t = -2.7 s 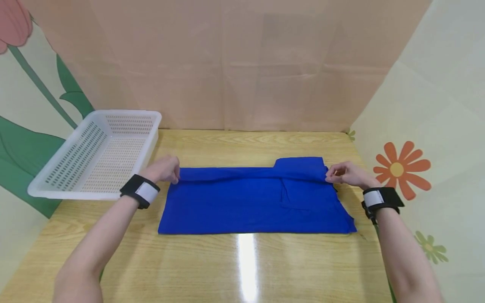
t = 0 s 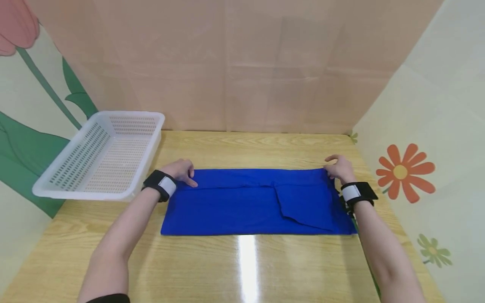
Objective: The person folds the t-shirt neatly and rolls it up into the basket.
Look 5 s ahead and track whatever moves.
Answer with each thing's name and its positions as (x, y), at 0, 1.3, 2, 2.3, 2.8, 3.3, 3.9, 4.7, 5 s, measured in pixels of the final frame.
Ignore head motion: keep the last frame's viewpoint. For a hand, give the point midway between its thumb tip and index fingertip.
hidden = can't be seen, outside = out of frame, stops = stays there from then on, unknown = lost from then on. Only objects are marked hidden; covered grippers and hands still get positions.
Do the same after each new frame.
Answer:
left hand: (205, 182) (235, 193) (232, 194) (233, 195) (238, 203) (243, 202) (248, 207) (256, 219) (261, 227)
right hand: (338, 163) (310, 176) (301, 173) (298, 172) (296, 171) (298, 168) (289, 166) (282, 160) (279, 159)

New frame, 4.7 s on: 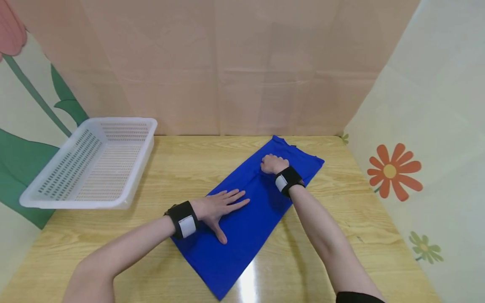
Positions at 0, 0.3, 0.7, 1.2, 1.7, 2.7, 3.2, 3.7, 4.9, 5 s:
right hand: (275, 162) (273, 161) (267, 160) (258, 161) (249, 162) (259, 161) (278, 189) (289, 220) (294, 271) (294, 276)

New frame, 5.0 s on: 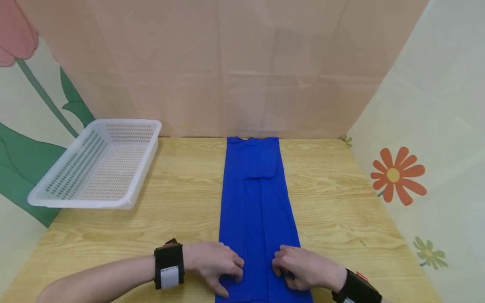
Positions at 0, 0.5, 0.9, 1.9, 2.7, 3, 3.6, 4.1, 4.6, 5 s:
left hand: (244, 290) (243, 296) (254, 283) (252, 284) (250, 270) (251, 262) (249, 265) (246, 267) (253, 283) (253, 273)
right hand: (295, 279) (299, 299) (298, 294) (299, 286) (300, 274) (299, 270) (299, 264) stops

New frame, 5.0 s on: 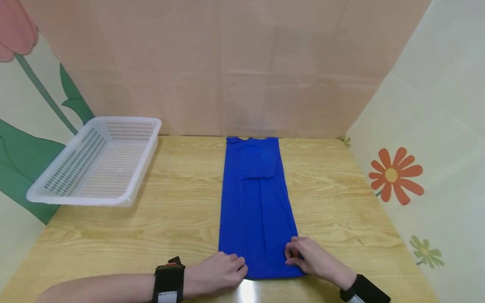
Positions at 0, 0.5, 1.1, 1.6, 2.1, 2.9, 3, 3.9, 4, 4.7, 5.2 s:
left hand: (252, 271) (252, 268) (252, 267) (249, 266) (248, 263) (248, 265) (248, 267) (247, 264) (246, 264) (246, 258) (246, 256)
right hand: (299, 261) (291, 276) (294, 268) (294, 262) (294, 260) (292, 257) (291, 258) (291, 261) (290, 260) (292, 256) (293, 254)

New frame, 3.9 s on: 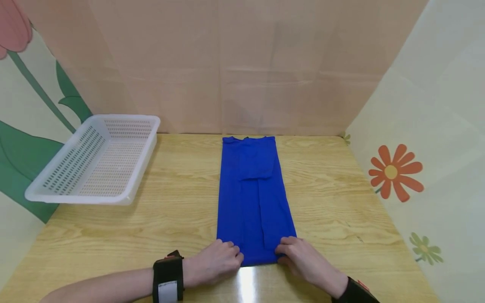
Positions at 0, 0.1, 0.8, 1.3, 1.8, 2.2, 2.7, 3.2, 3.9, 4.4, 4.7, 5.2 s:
left hand: (247, 262) (246, 262) (246, 255) (246, 254) (244, 257) (239, 261) (241, 257) (247, 265) (250, 257) (248, 252) (248, 251) (244, 254)

